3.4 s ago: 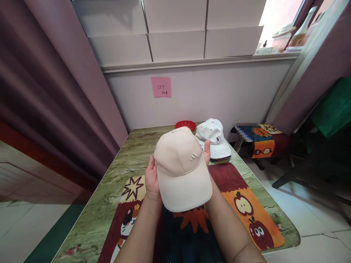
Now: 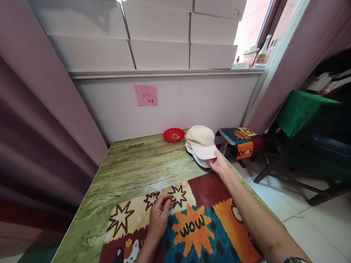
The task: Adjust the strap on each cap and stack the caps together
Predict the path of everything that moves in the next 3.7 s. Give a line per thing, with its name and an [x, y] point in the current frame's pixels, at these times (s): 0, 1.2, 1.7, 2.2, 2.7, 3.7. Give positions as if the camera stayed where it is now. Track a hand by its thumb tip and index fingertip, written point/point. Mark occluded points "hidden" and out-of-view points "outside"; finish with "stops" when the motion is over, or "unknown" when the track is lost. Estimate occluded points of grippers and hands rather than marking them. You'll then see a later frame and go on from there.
left hand: [171, 199]/[172, 197] [170, 202]/[173, 201] [162, 182]/[147, 157] [148, 178]/[134, 151] [158, 182]/[152, 164] [144, 180]/[147, 175]
right hand: [214, 149]/[212, 148] [213, 172]/[216, 182] [173, 175]/[177, 149] [184, 162]/[179, 139] [175, 171]/[175, 156] [214, 168]/[214, 169]

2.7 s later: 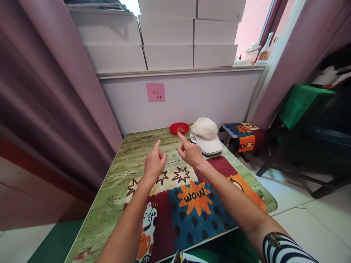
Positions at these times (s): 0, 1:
left hand: [166, 155]/[161, 143] [154, 160]/[156, 156]
right hand: [179, 148]/[179, 137] [213, 152]/[214, 153]

